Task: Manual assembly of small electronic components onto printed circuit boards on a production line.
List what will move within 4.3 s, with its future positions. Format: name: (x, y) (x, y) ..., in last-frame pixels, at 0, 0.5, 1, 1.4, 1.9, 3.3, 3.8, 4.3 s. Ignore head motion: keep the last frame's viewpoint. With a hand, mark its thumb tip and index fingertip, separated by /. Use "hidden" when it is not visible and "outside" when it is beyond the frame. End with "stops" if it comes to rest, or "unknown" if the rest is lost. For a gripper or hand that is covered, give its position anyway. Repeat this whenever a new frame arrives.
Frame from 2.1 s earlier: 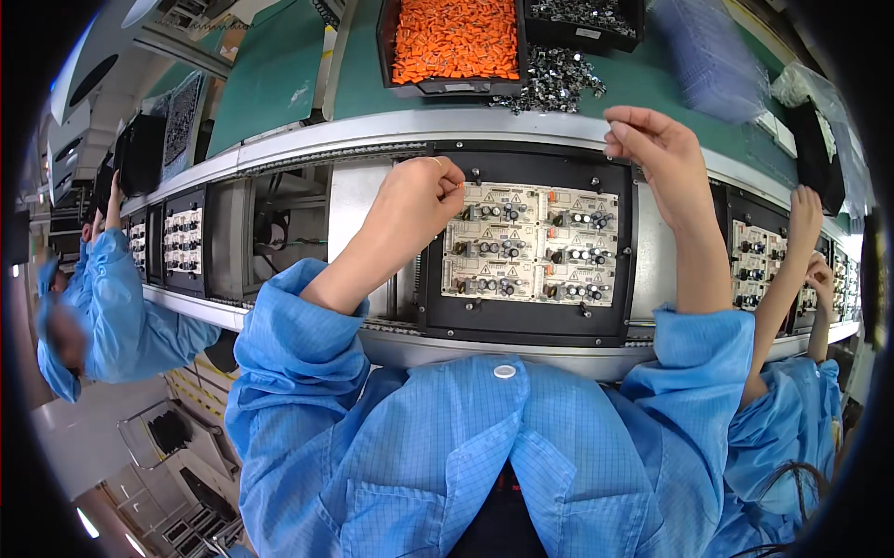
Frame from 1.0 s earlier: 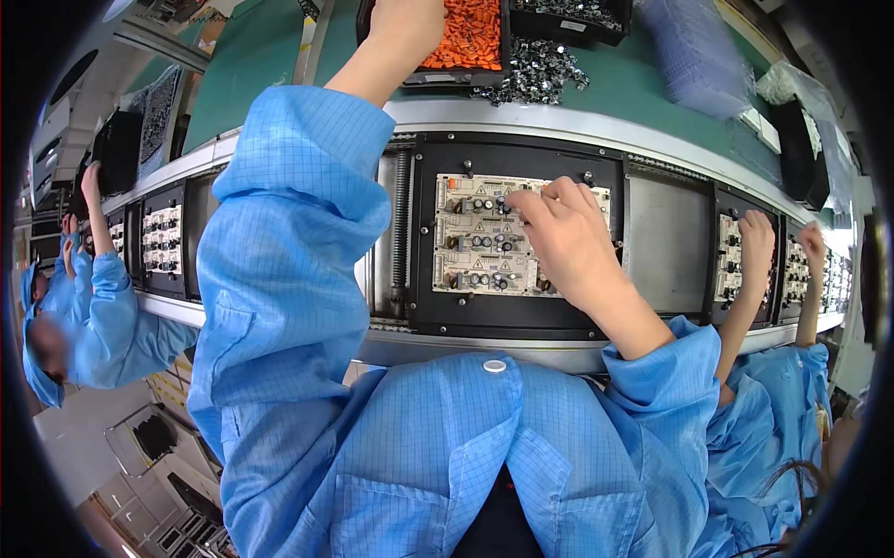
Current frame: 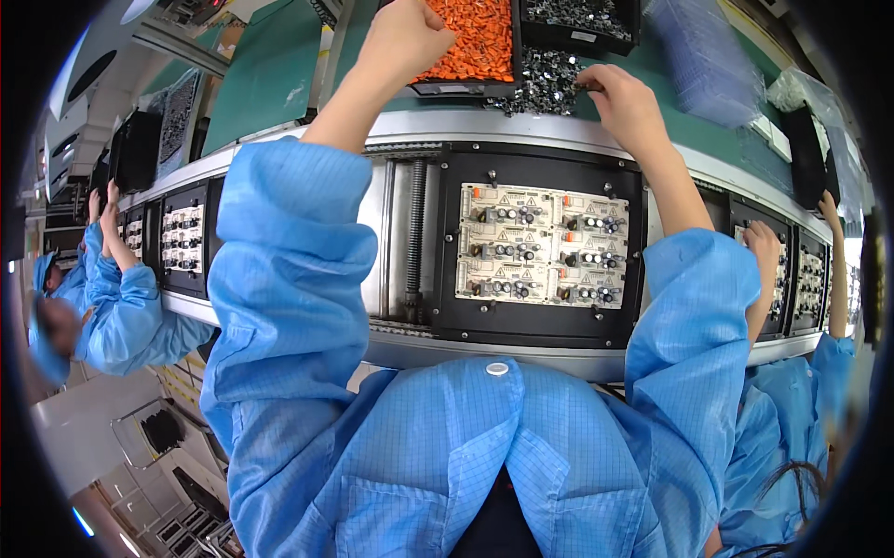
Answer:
small orange component: hidden hidden hidden (466, 176) (479, 232) stops
left hand: (441, 34)/(430, 33) (440, 22)/(428, 19) (429, 22)/(423, 24) (463, 180)/(459, 171) (472, 236)/(474, 227) (467, 230)/(461, 230) (468, 116)/(453, 110) (412, 25)/(399, 21)
right hand: (597, 89)/(586, 75) (602, 230)/(592, 217) (555, 266)/(541, 242) (553, 272)/(539, 253) (576, 93)/(569, 78) (660, 196)/(656, 177) (659, 237)/(646, 230) (625, 262)/(611, 258)

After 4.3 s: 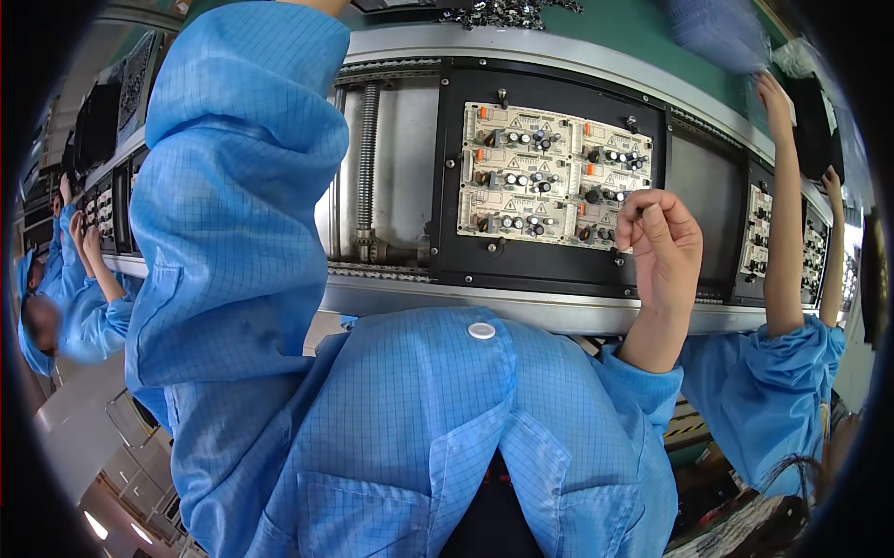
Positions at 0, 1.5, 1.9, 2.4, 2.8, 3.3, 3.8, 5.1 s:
black pallet with circuit board panel: (553, 176) (553, 176) (623, 162) (796, 221) (794, 256) stops
black pallet with circuit board panel: (146, 206) (146, 206) (146, 206) (146, 206) (263, 179) (329, 160) (433, 208) (524, 180)
left hand: outside (477, 209)/(473, 199) (502, 198)/(501, 172) (674, 125)/(687, 110) (205, 173)/(201, 207) (261, 164)/(263, 180) (319, 214)/(317, 221) outside
right hand: (653, 210)/(635, 202) (635, 244)/(618, 236) (672, 209)/(668, 216) (723, 198)/(720, 198) (712, 187)/(709, 187) (686, 168)/(685, 161) (700, 273)/(698, 267) (660, 230)/(652, 214)

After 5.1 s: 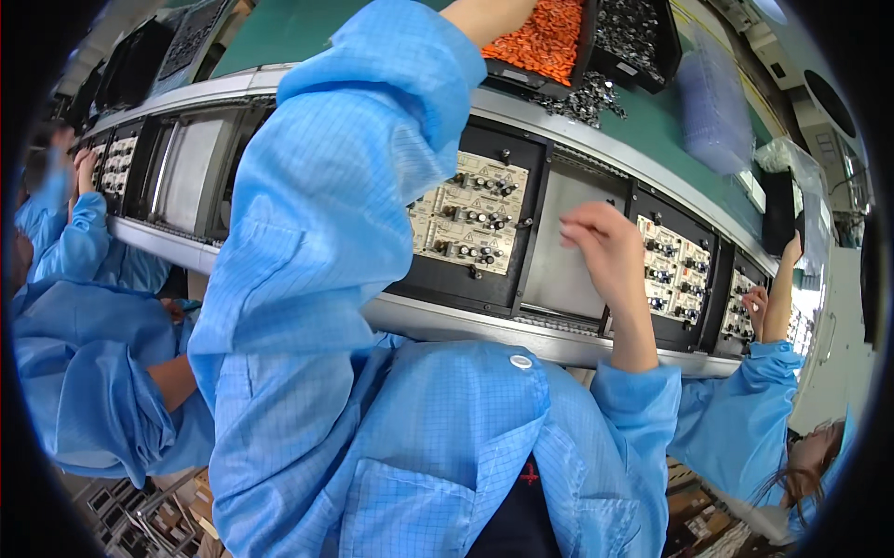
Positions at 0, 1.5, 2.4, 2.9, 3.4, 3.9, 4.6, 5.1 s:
left hand: (514, 2)/(516, 1) (575, 62)/(574, 59) (498, 164)/(496, 154) (494, 165)/(492, 162) (506, 112)/(505, 84) (569, 300)/(575, 286) (565, 322)/(565, 323) (562, 319)/(563, 319)
right hand: (570, 230)/(565, 220) (638, 129)/(640, 119) (657, 147)/(650, 140) (638, 198)/(638, 184) (585, 215)/(583, 200) (567, 215)/(566, 196) (594, 206)/(591, 191) (592, 222)/(583, 218)

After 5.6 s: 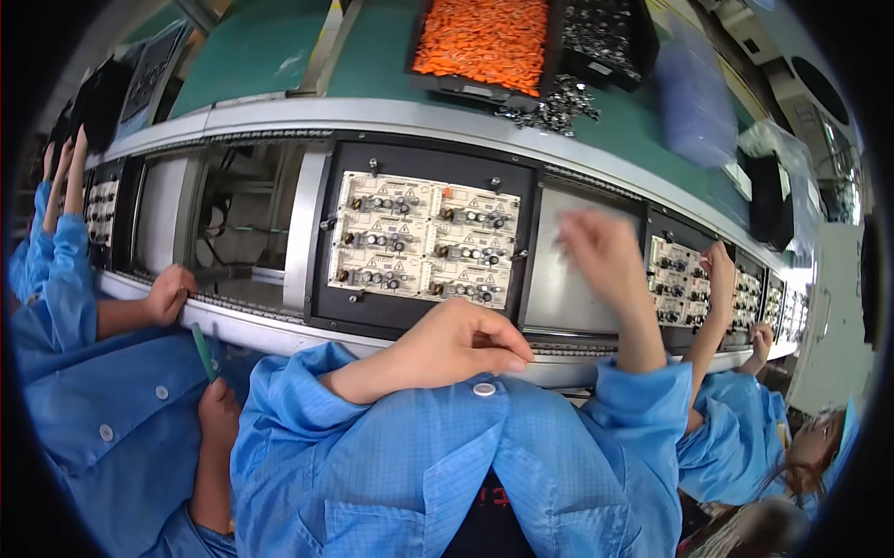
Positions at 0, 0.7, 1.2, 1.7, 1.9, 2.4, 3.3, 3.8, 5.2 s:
small orange component: hidden hidden (479, 357) (439, 188) hidden hidden (451, 229) (458, 229) (458, 229)
left hand: (517, 369)/(528, 360) (474, 360)/(478, 354) (475, 367)/(479, 360) (434, 191)/(432, 183) (454, 187)/(450, 180) (457, 195)/(454, 189) (444, 237)/(443, 227) (455, 43)/(450, 38) (431, 23)/(435, 19)
right hand: (566, 227)/(560, 226) (607, 126)/(607, 112) (612, 131)/(612, 113) (608, 221)/(595, 215) (611, 238)/(602, 231) (615, 241)/(605, 232) (606, 242)/(596, 232) (586, 241)/(582, 227) (556, 244)/(555, 226)

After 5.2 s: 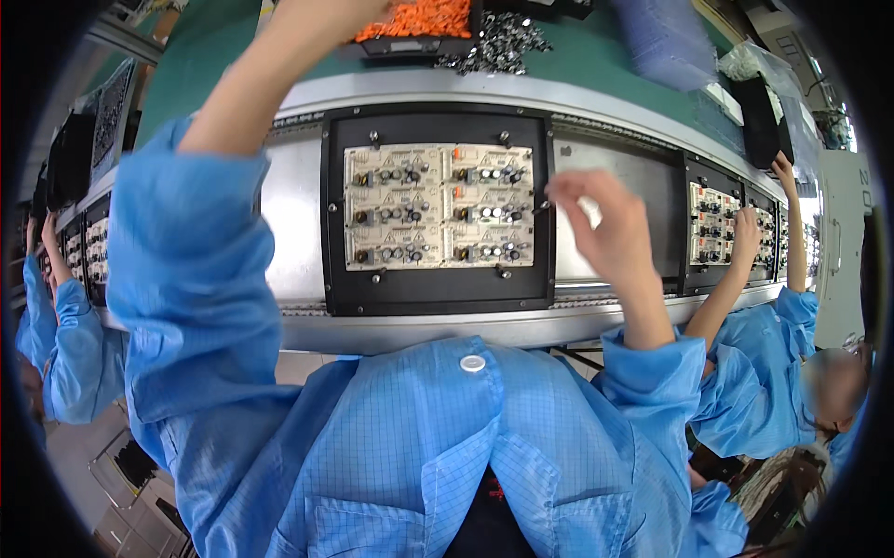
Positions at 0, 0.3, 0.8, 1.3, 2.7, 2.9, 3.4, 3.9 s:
left hand: outside (409, 158)/(411, 152) (448, 244)/(447, 234) (453, 244)/(452, 234) (358, 49)/(350, 55) (345, 114)/(344, 107) (360, 167)/(361, 161) (362, 163)/(361, 160)
right hand: (565, 193)/(561, 175) (560, 56)/(560, 39) (574, 54)/(575, 39) (623, 126)/(617, 105) (462, 150)/(437, 128) (459, 149)/(434, 130) (488, 59)/(479, 42) (525, 64)/(517, 54)

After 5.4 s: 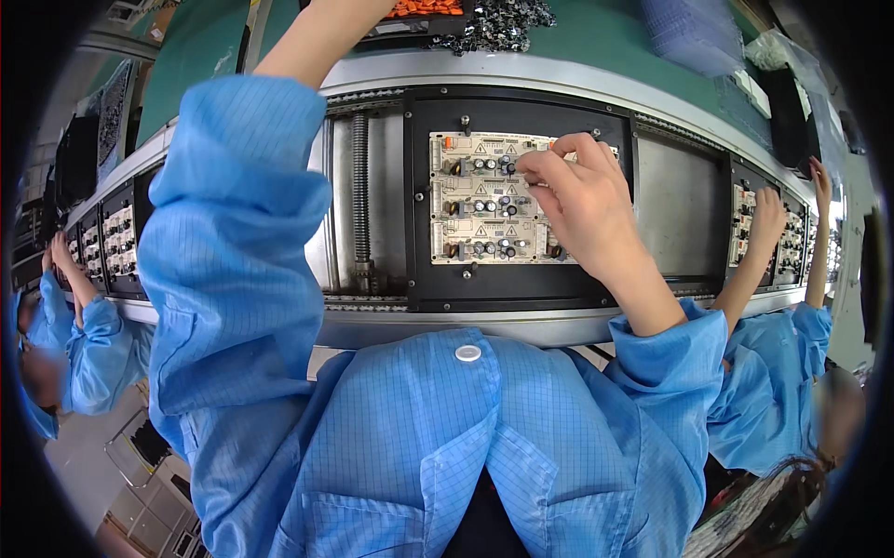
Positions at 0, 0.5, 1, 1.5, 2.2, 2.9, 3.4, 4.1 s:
left hand: outside outside outside (459, 143)/(461, 135) (492, 194)/(489, 185) (484, 190)/(484, 183) outside (486, 224)/(484, 213)
right hand: (542, 186)/(529, 165) (562, 192)/(554, 174) (573, 190)/(562, 175) (608, 79)/(600, 52) (578, 35)/(572, 27) (649, 188)/(648, 169) (584, 234)/(576, 215) (649, 238)/(664, 219)

